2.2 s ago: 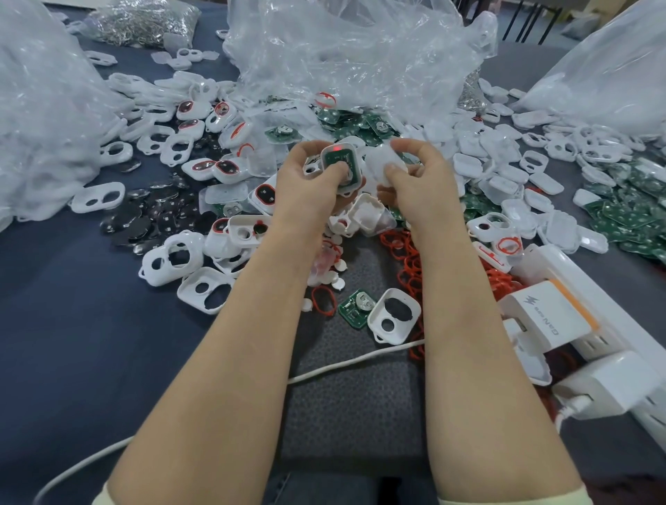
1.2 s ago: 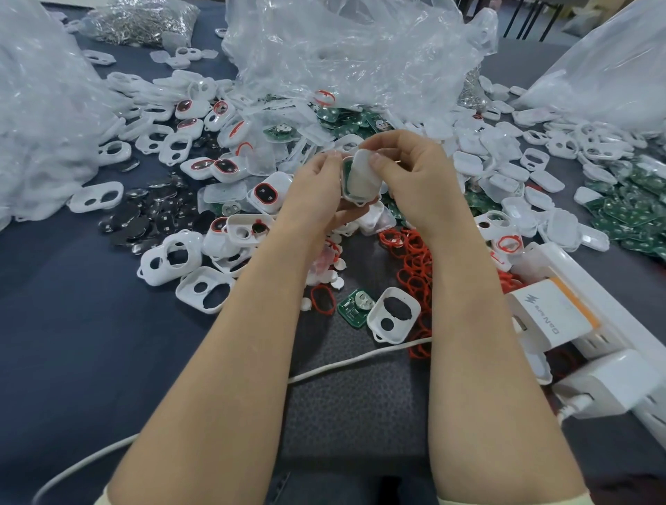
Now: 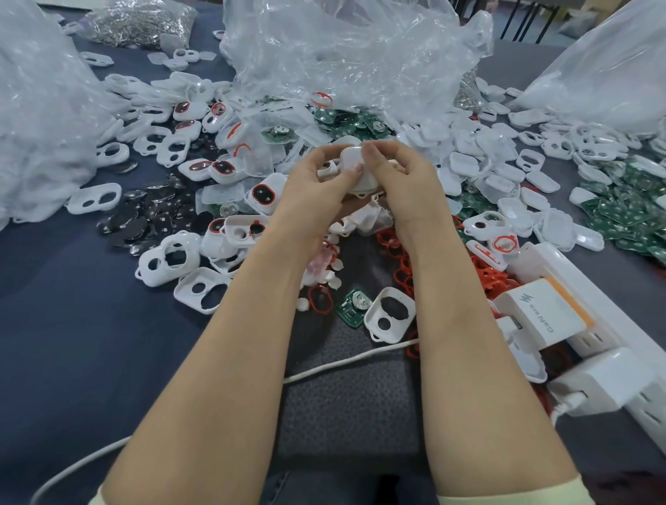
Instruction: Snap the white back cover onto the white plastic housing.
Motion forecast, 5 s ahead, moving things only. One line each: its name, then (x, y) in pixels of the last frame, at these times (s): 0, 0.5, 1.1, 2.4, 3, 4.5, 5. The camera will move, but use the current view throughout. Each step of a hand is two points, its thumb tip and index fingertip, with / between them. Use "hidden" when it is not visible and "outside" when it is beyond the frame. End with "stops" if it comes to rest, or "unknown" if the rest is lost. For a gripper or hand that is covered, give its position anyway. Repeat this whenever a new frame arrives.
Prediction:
white plastic housing with red-rimmed black face: (358, 175) (352, 162) (345, 154) (348, 160) (349, 157) (353, 168) (348, 158)
white back cover: (358, 169) (352, 155) (345, 147) (349, 155) hidden hidden (352, 154)
left hand: (359, 163)/(358, 153) (358, 168)/(352, 139) (342, 168)/(335, 132) (340, 172)/(343, 154) (340, 160)/(337, 160) (327, 163)/(339, 158) (335, 161)/(346, 150)
right hand: (364, 145)/(360, 151) (373, 138)/(354, 166) (353, 157)/(340, 151) (359, 161)/(344, 163) (353, 164)/(355, 157) (342, 168)/(349, 159) (350, 162)/(346, 143)

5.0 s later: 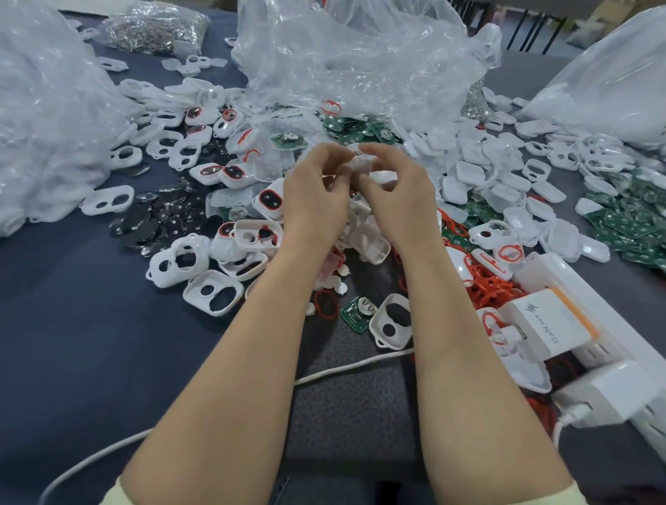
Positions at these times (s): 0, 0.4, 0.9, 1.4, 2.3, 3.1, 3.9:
white plastic housing with red-rimmed black face: (356, 166) (344, 161) (352, 180) (351, 166) (355, 172) (343, 176) (343, 171)
white back cover: (359, 162) (344, 159) (354, 176) (352, 162) (356, 168) (352, 173) (348, 169)
left hand: (342, 169)/(353, 158) (329, 159)/(335, 166) (338, 191)/(340, 183) (333, 147)/(338, 171) (344, 177)/(340, 176) (345, 167)/(345, 161) (329, 155)/(340, 149)
right hand: (357, 170)/(354, 151) (358, 178)/(346, 160) (346, 194)/(358, 189) (352, 180)/(356, 169) (349, 187)/(356, 178) (344, 184)/(350, 184) (346, 185)/(339, 178)

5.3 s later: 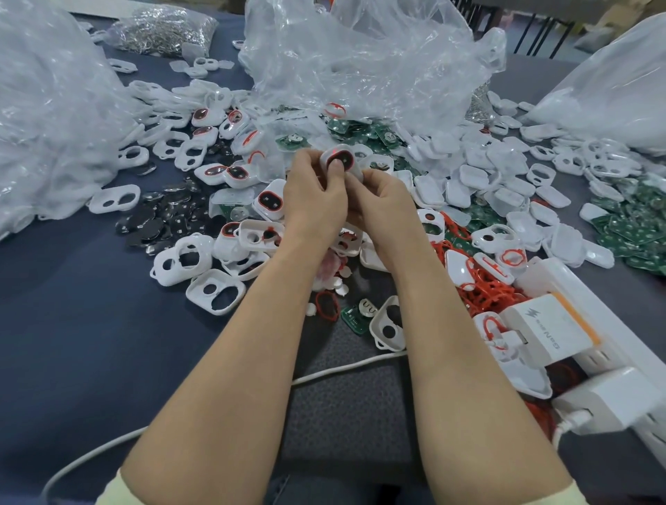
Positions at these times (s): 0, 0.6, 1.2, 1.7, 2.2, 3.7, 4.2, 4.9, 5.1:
left hand: (334, 157)/(331, 154) (342, 153)/(345, 149) (332, 151)/(333, 149) (339, 157)/(340, 155) (333, 154)/(337, 150) (327, 153)/(341, 149) (334, 157)/(348, 151) (352, 164)/(352, 155) (344, 165)/(343, 155)

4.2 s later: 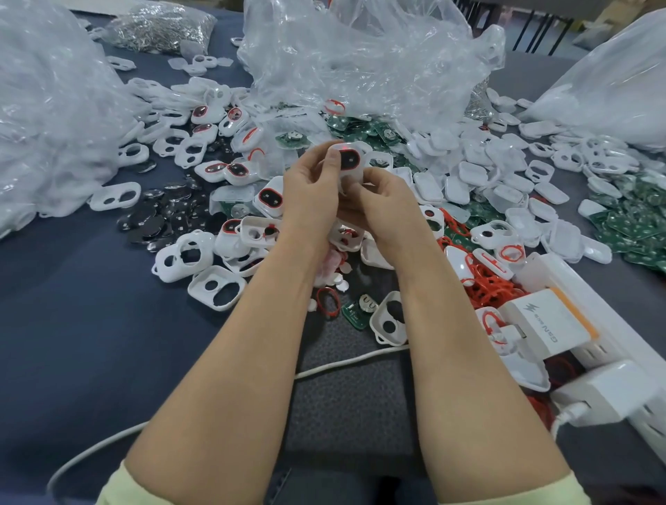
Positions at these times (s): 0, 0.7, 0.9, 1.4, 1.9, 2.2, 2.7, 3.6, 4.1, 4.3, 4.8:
left hand: (334, 153)/(348, 147) (351, 160)/(352, 151) (344, 161)/(343, 151) (352, 164)/(352, 152) (348, 159)/(349, 153) (346, 158)/(353, 156) (339, 153)/(342, 152) (345, 158)/(358, 155) (339, 153)/(351, 154) (331, 148)/(354, 155) (329, 153)/(350, 158)
right hand: (340, 183)/(334, 184) (340, 180)/(337, 180) (338, 187)/(333, 188) (342, 182)/(334, 184) (344, 183)/(335, 185) (344, 182)/(336, 183) (342, 181)/(334, 186) (360, 163)/(351, 165) (349, 168)/(344, 162) (349, 173)/(349, 158) (341, 177)/(337, 168)

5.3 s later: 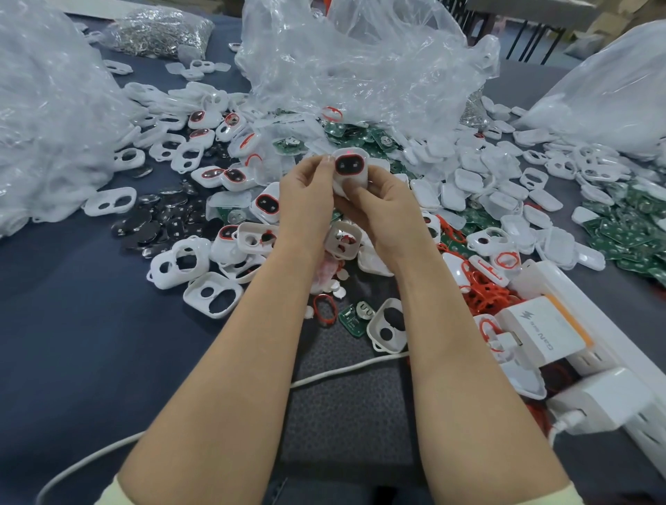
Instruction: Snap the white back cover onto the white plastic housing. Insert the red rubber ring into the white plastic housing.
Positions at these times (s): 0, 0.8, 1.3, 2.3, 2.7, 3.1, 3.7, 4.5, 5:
left hand: (330, 164)/(347, 166) (332, 159)/(344, 161) (332, 158)/(342, 160) (338, 161)/(347, 162) (341, 163)/(350, 165) (340, 163)/(349, 163) (335, 147)/(345, 148) outside (112, 113)/(118, 105)
right hand: (343, 186)/(336, 174) (344, 189)/(332, 173) (341, 187)/(332, 175) (346, 190)/(337, 175) (346, 188)/(340, 176) (344, 188)/(338, 174) (345, 178)/(333, 164) outside (223, 138)/(201, 133)

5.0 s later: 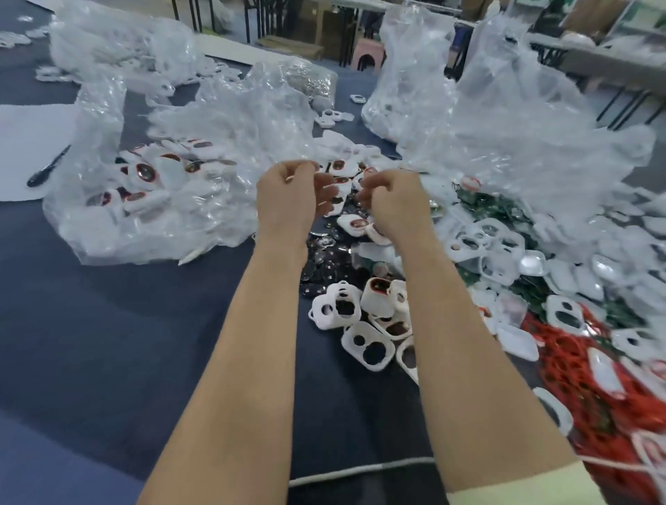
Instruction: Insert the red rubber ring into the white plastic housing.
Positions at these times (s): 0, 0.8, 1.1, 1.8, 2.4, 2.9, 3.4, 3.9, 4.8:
translucent white plastic housing piece: hidden (445, 187) (508, 250) (491, 249) (510, 243) (506, 244) (509, 245) (509, 249) (505, 253)
red rubber ring: hidden hidden hidden (535, 256) (515, 257) (508, 259) (509, 260) (519, 262) (514, 264)
left hand: (305, 170)/(316, 166) (437, 182)/(430, 186) (511, 236)/(512, 254) (478, 245)/(483, 244) (513, 255)/(504, 247) (499, 248)/(501, 249) (503, 254)/(515, 252) (522, 259)/(510, 254) (526, 265)/(503, 253)
right hand: (379, 197)/(358, 189) (461, 166)/(447, 176) (542, 284)/(538, 278) (540, 246)/(538, 245) (529, 251)/(511, 245) (527, 253)/(522, 255) (531, 255)/(523, 257) (531, 256)/(523, 259) (528, 260)/(520, 263)

